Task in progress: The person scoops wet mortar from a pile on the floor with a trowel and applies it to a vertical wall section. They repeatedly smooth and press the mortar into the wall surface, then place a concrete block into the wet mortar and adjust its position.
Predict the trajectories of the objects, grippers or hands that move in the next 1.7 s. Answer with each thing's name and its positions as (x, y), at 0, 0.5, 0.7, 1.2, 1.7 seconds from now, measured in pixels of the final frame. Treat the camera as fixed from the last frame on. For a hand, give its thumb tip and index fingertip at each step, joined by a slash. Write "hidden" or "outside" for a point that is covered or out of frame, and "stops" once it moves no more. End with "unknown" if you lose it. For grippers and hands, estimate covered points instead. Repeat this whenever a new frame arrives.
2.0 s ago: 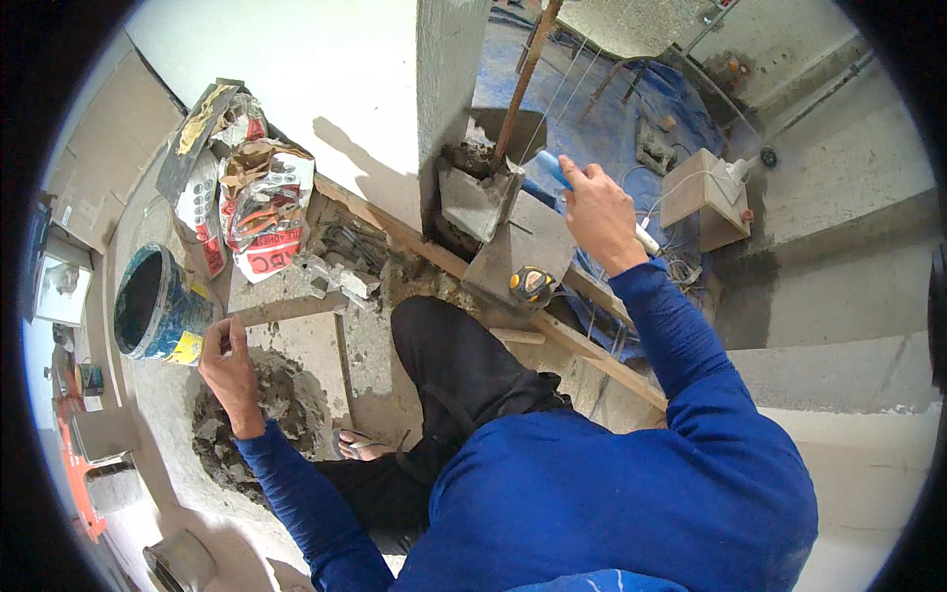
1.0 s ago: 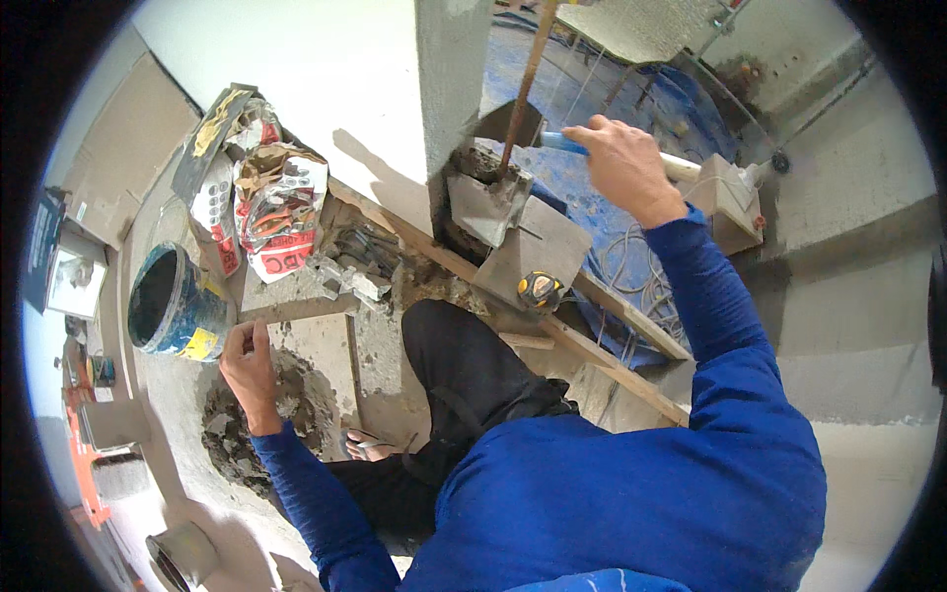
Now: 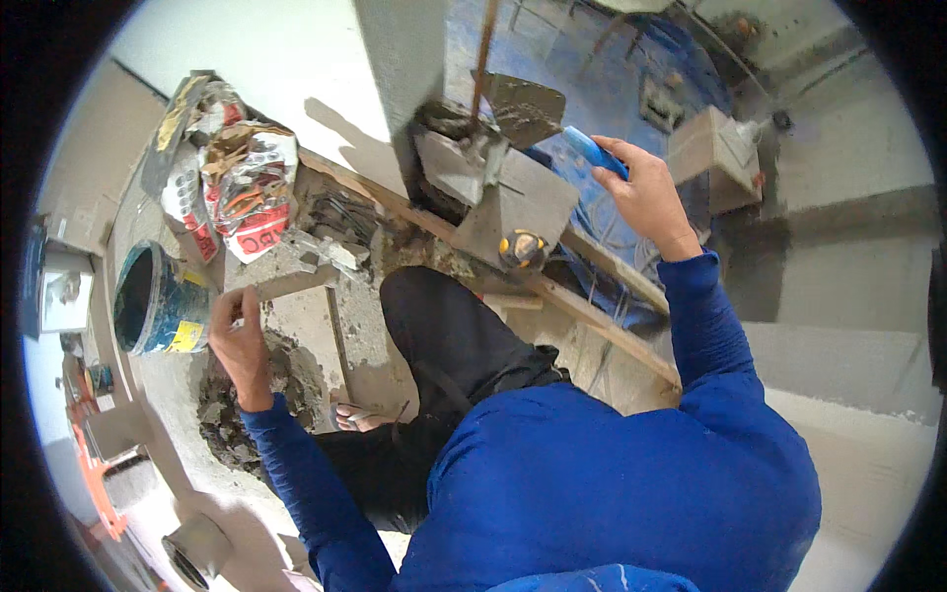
trowel with blue and wooden handle: (577, 141) (635, 213) (646, 230) (664, 250) (655, 262)
yellow and black tape measure: (522, 249) (529, 253) (532, 250) (418, 250) (452, 306)
left hand: (256, 290)/(252, 290) (521, 272)/(520, 234) (524, 271)/(527, 234) (445, 271)/(404, 239) (451, 327)/(440, 295)
right hand: (599, 169)/(597, 135) (641, 241)/(637, 222) (649, 258)/(643, 241) (656, 275)/(657, 261) (639, 285)/(643, 275)

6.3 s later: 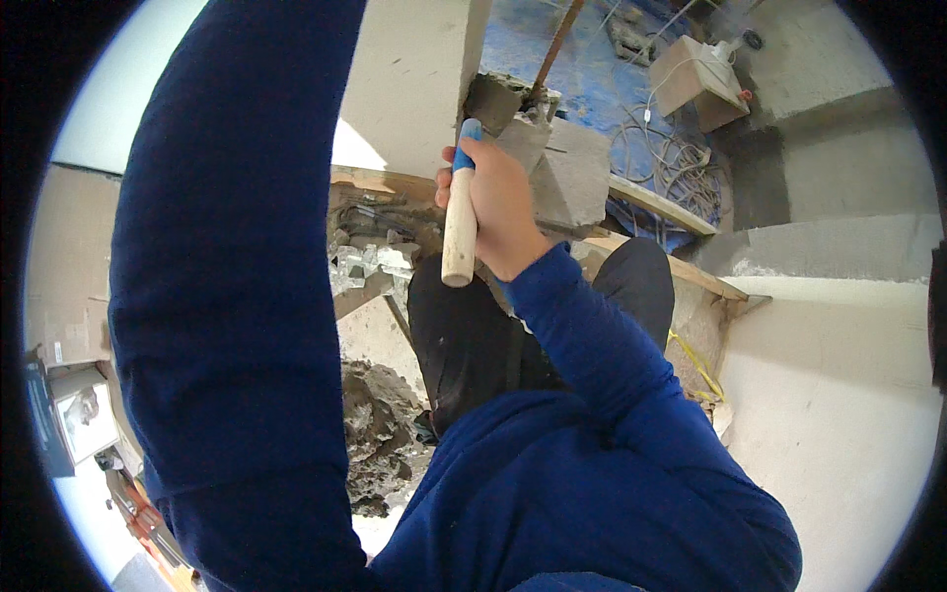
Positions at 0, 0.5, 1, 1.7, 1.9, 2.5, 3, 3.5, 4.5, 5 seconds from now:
trowel with blue and wooden handle: (469, 138) (517, 164) (510, 151) (510, 152) (503, 214) (363, 389) (374, 395) (385, 400) stops
cut concrete block filled with mortar: (521, 136) (521, 136) (521, 136) (521, 136) (521, 136) (521, 136) (521, 136) (515, 143) (504, 150) (503, 149)
left hand: outside (461, 64)/(452, 25) (468, 75)/(460, 44) (467, 79)/(462, 57) (467, 79)/(463, 60) (438, 19)/(436, 7) (341, 57)/(346, 42) (489, 172)/(493, 169) (511, 169)/(508, 158) (513, 171)/(512, 161)
right hand: (462, 146)/(460, 151) (510, 190)/(501, 194) (523, 147)/(494, 152) (526, 152)/(495, 154) (518, 222)/(486, 226) (369, 416)/(367, 406) (549, 131)/(569, 76) (521, 130)/(545, 70) (529, 131)/(554, 75) (536, 133)/(559, 77)

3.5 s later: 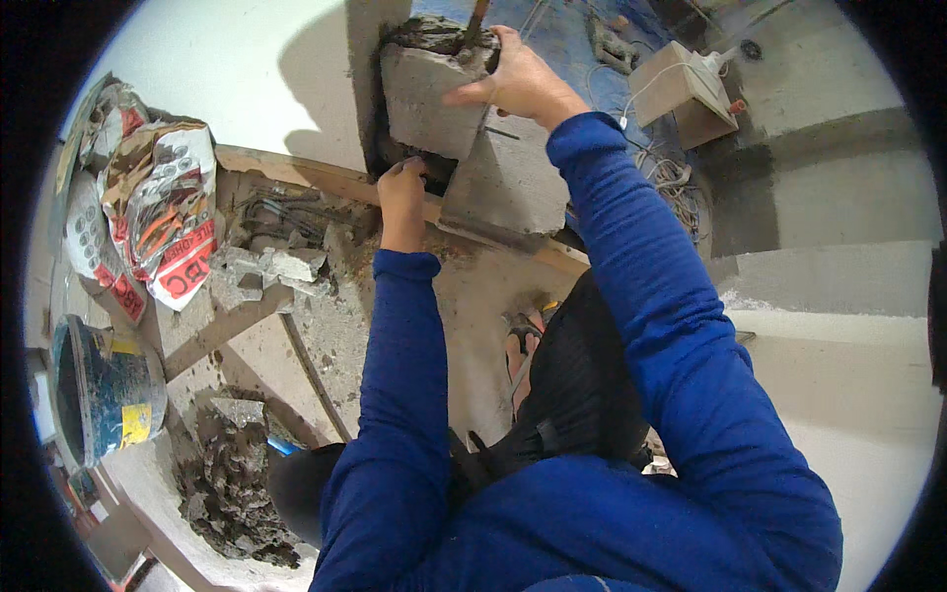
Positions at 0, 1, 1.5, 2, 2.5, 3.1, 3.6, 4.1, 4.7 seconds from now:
left hand: (417, 161)/(425, 159) (446, 159)/(446, 147) (447, 160)/(449, 148) (442, 157)/(453, 150) (437, 155)/(443, 154) (446, 155)/(448, 147) (436, 153)/(443, 152) (450, 147)/(443, 152) (446, 146)/(436, 155)
right hand: (458, 99)/(502, 29) (467, 97)/(512, 34) (476, 100)/(519, 38) (480, 99)/(520, 38) (470, 104)/(518, 41) (479, 105)/(526, 40) (481, 105)/(524, 43) (471, 107)/(521, 46) (461, 108)/(517, 47)

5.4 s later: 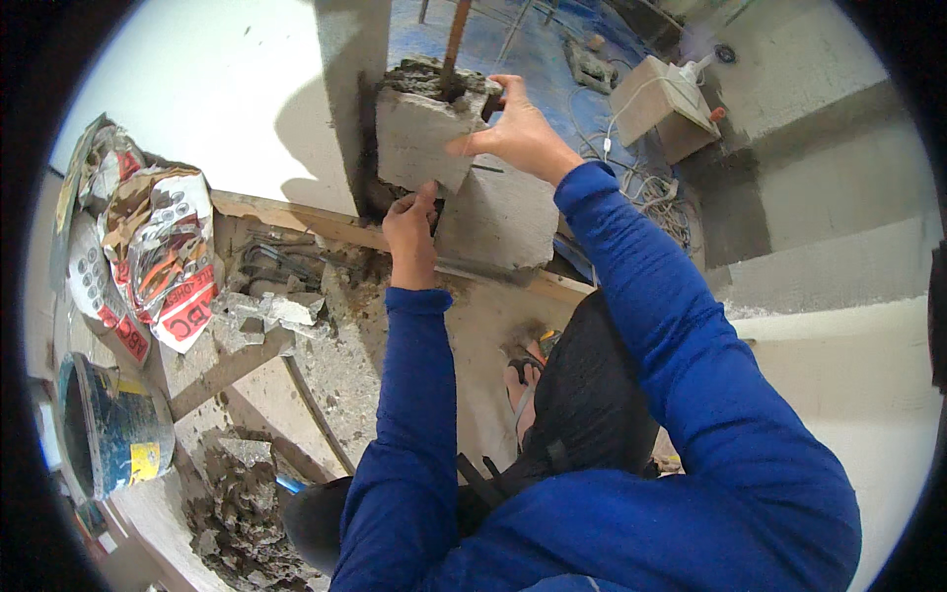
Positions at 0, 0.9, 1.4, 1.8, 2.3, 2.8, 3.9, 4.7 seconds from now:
left hand: (429, 185)/(425, 195) (441, 181)/(434, 194) (441, 179)/(433, 189) (431, 189)/(430, 195) (431, 195)/(433, 191) (391, 216)/(389, 214) (385, 200)/(391, 195) (390, 189)/(385, 195)
right hand: (454, 150)/(497, 81) (464, 144)/(501, 81) (461, 143)/(493, 77) (453, 144)/(494, 78) (455, 138)/(495, 76) (465, 131)/(500, 76) stops

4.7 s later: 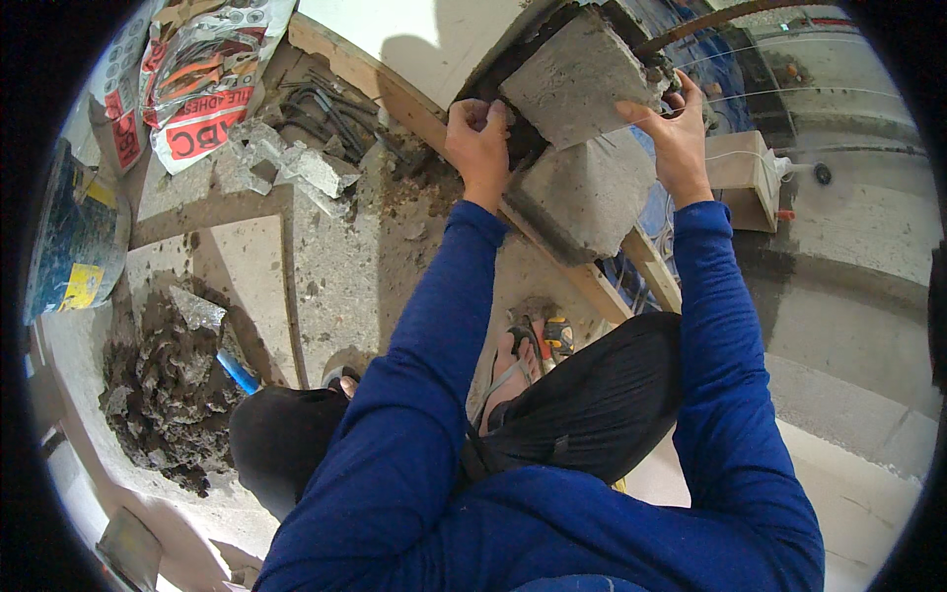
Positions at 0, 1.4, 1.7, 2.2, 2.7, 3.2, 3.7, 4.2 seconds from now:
left hand: (498, 103)/(484, 105) (499, 103)/(499, 107) (500, 104)/(503, 108) (510, 97)/(508, 105) (497, 102)/(497, 106) (506, 96)/(488, 96) (485, 95)/(474, 97) (471, 101)/(467, 102)
right hand: (618, 104)/(665, 74) (627, 108)/(672, 77) (633, 113)/(675, 81) (638, 109)/(679, 81) (626, 99)/(672, 76) (607, 114)/(667, 74) (602, 110)/(664, 69) (606, 124)/(665, 68)

